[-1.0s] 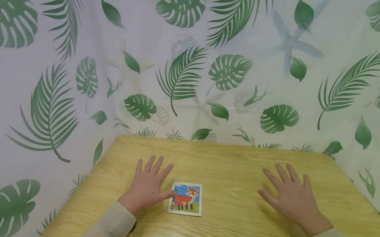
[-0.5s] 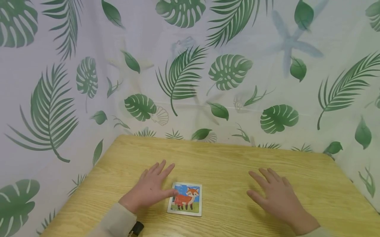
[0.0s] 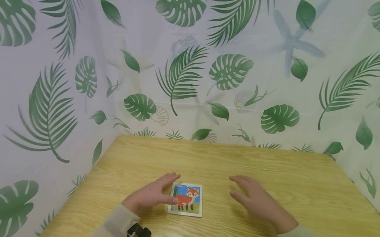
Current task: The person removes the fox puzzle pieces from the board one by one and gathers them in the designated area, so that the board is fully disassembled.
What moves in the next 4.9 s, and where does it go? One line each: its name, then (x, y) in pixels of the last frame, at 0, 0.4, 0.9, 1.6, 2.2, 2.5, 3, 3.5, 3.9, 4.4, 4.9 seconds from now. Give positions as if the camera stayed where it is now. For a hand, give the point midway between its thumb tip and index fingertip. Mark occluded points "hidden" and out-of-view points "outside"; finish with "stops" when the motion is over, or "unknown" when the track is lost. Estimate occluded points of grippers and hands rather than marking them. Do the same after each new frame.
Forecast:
fox head corner puzzle piece: (195, 192) (195, 192) (195, 192) (195, 192) (196, 190) (196, 190) (196, 190) (196, 191) (200, 192) (217, 190) (231, 187)
left hand: (186, 180) (191, 186) (194, 191) stops
right hand: (232, 178) (215, 182) (204, 185) (202, 186) (201, 185) (200, 184) (201, 183) (204, 180) (207, 180) (222, 179) (235, 176)

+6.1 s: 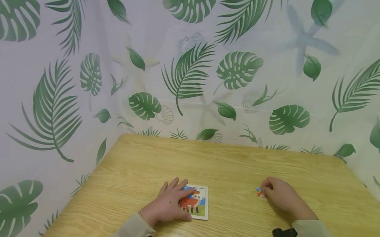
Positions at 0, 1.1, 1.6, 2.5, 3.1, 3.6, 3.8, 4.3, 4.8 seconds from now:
right hand: (261, 183) (258, 180) (253, 177) (213, 184) (202, 186) stops

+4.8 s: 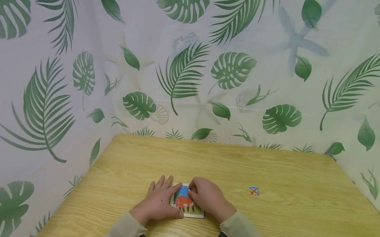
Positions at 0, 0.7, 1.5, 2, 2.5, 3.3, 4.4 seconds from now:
blue puzzle piece with fox ear: (186, 190) (186, 189) (188, 189) (205, 187) (222, 184) (242, 183) (238, 188)
right hand: (194, 185) (195, 183) (197, 180) (213, 178) (228, 176) (245, 175) (240, 179)

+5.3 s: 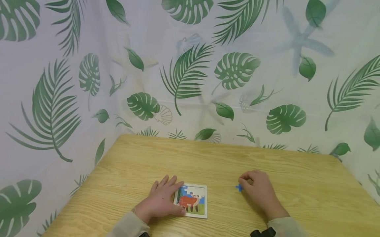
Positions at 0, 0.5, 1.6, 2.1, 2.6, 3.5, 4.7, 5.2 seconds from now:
blue and green corner puzzle piece: (183, 190) (183, 190) (183, 190) (183, 190) (182, 189) (182, 189) (193, 187) (204, 186)
right hand: (240, 174) (228, 175) (194, 183) (191, 185) (190, 185) (190, 184) (201, 177) (211, 175)

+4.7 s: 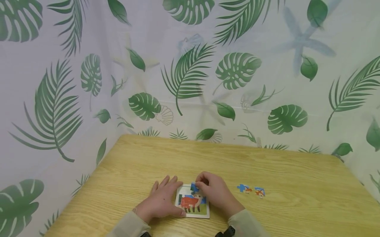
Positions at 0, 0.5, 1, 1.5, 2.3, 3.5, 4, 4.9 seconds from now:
blue and green corner puzzle piece: (195, 188) (205, 186) (220, 186) (231, 184) stops
right hand: (202, 177) (212, 175) (225, 176) (235, 175) (233, 176) (232, 170) (220, 176) (207, 191)

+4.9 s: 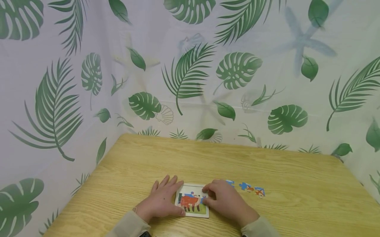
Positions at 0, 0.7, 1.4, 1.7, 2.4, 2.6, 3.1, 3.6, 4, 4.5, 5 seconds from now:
fox chest and sky puzzle piece: (201, 199) (201, 199) (201, 198) (206, 194) (251, 200) (255, 200) (258, 202) (260, 204) (260, 203) (261, 203) hidden
left hand: (191, 189) (196, 195) (196, 196) (196, 195) (194, 192) (194, 192) stops
right hand: (207, 190) (207, 192) (208, 190) (214, 185) (253, 190) (257, 189) (260, 191) (262, 192) (260, 191) (256, 187) (241, 186)

